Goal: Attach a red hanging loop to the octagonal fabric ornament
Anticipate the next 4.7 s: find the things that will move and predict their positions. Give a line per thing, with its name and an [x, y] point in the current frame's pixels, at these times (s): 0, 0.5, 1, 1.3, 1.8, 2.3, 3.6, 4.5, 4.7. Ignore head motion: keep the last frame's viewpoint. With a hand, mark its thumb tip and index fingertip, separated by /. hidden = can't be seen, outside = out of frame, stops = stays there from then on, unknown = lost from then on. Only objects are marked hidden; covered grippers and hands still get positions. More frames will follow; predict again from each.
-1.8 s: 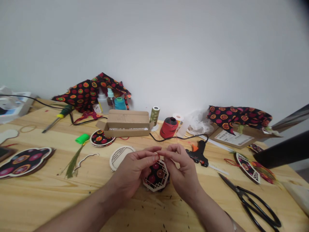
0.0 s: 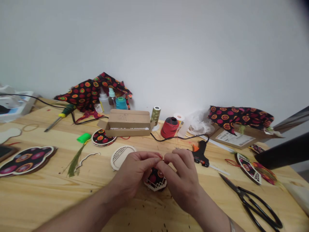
left hand: [163, 160]/[163, 160] [162, 156]/[161, 157] [162, 158]/[163, 160] [161, 160]/[165, 165] [163, 159]/[166, 163] [164, 159]/[166, 162] [162, 158]/[163, 157] [159, 155]/[160, 156] [158, 155]/[160, 157]
right hand: [163, 167]/[157, 167] [161, 180]/[152, 182] [163, 176]/[159, 184] [163, 180]/[156, 187] [176, 156]/[176, 162] [177, 152]/[176, 159] [166, 162]/[161, 164] [162, 161]/[157, 162] [160, 163]/[158, 169]

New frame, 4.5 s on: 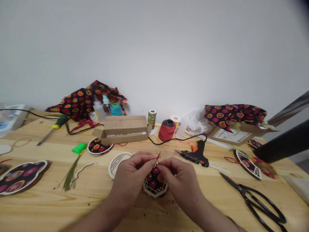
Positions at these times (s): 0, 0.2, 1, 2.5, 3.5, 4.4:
left hand: [156, 160]/[158, 161] [156, 160]/[157, 162] [155, 161]/[157, 166] [160, 161]/[163, 166] [159, 159]/[159, 161] [154, 157]/[153, 170]
right hand: [160, 166]/[155, 168] [159, 168]/[157, 175] [158, 173]/[158, 186] [163, 160]/[163, 164] [152, 174]/[153, 183] [152, 170]/[154, 176]

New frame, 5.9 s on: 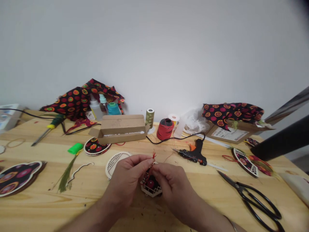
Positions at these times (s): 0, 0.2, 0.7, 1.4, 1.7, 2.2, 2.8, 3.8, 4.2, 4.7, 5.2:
red cord loop: [154, 158] [154, 156] [154, 158] [148, 163] [152, 164] [159, 158] [159, 161] [155, 157] [155, 157] [148, 153] [149, 152]
black scissors: [245, 193] [245, 193] [245, 193] [245, 193] [245, 193] [245, 193] [245, 193] [249, 200] [214, 186] [170, 162] [168, 166]
left hand: [156, 160]/[155, 162] [156, 159]/[156, 162] [155, 161]/[156, 159] [145, 158]/[149, 167] [149, 160]/[152, 170] [150, 157]/[160, 161] [158, 162]/[161, 166] [156, 157]/[153, 168] [156, 157]/[153, 168] [150, 153]/[148, 163] [151, 153]/[152, 152]
right hand: [156, 174]/[152, 186] [156, 172]/[152, 183] [164, 159]/[155, 159] [158, 167]/[155, 170] [158, 167]/[155, 166] [165, 157]/[158, 162] [245, 188]/[244, 182] [264, 222]/[254, 198] [221, 206]/[210, 184] [171, 174]/[171, 162] [170, 175]/[170, 167]

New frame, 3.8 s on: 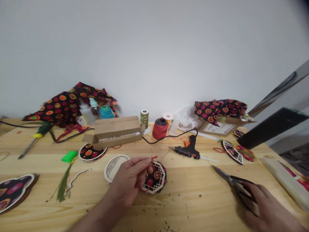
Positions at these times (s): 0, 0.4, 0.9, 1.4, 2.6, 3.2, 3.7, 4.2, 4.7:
red cord loop: [153, 159] [152, 159] [145, 154] [146, 154] [148, 156] [159, 163] [161, 163] [162, 168] [152, 156]
black scissors: [236, 184] [206, 177] [166, 160] [165, 164] [164, 165] [177, 155] [179, 151] [176, 156] [174, 157]
left hand: [153, 159]/[151, 169] [153, 159]/[151, 169] [147, 154]/[146, 164] [148, 155]/[149, 153] [152, 157]/[152, 156] [157, 163]/[160, 177] [158, 165]/[160, 162] [162, 170]/[166, 172] [153, 157]/[153, 160]
right hand: [247, 201]/[240, 183] [212, 194]/[203, 176] [168, 172]/[168, 161] [167, 172]/[167, 165] [165, 171]/[168, 167] [162, 164]/[168, 160] [165, 160]/[170, 157] [163, 167]/[168, 160] [165, 167]/[171, 161]

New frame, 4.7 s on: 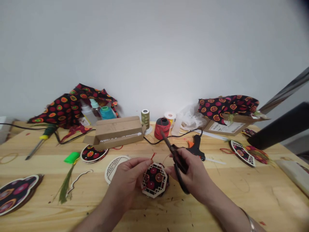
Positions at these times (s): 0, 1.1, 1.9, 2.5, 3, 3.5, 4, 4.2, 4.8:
red cord loop: [152, 158] [144, 153] [144, 152] [145, 153] [145, 152] [146, 152] [146, 153] [146, 153] [164, 173]
black scissors: [176, 159] [170, 159] [170, 160] [170, 159] [171, 158] [171, 158] [170, 159] [174, 156] [178, 170]
left hand: [153, 159]/[153, 162] [145, 153]/[140, 163] [144, 155]/[144, 157] [145, 157]/[146, 157] [146, 154]/[146, 160] [146, 155]/[148, 161] [148, 155]/[146, 167] [146, 154]/[146, 162] [165, 173]/[166, 185]
right hand: [166, 170]/[173, 163] [169, 165]/[173, 158] [168, 167]/[173, 159] [169, 164]/[175, 154] [169, 162]/[175, 154] [173, 160]/[175, 154] [173, 160]/[175, 156] [174, 159]/[179, 155] [170, 171]/[172, 169]

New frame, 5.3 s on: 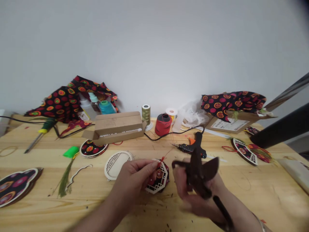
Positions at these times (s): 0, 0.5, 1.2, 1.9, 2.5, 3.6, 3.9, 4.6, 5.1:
red cord loop: [161, 161] [148, 151] [148, 149] [148, 149] [154, 155] [155, 153] [153, 152] [155, 158] [155, 159]
black scissors: [200, 179] [174, 174] [169, 178] [169, 176] [183, 156] [192, 147] [187, 154] [175, 167] [174, 170]
left hand: [160, 162]/[163, 171] [147, 151]/[147, 160] [145, 150]/[147, 159] [147, 151]/[147, 162] [153, 155]/[156, 157] [153, 155]/[157, 157] [153, 155]/[156, 157] [158, 162]/[161, 159] [157, 161]/[162, 161]
right hand: [175, 199]/[181, 191] [182, 182]/[170, 190] [174, 162]/[167, 204] [171, 168]/[168, 201] [161, 173]/[175, 166] [180, 151]/[188, 153] [174, 163]/[183, 154] [170, 181]/[172, 171] [168, 185]/[172, 178]

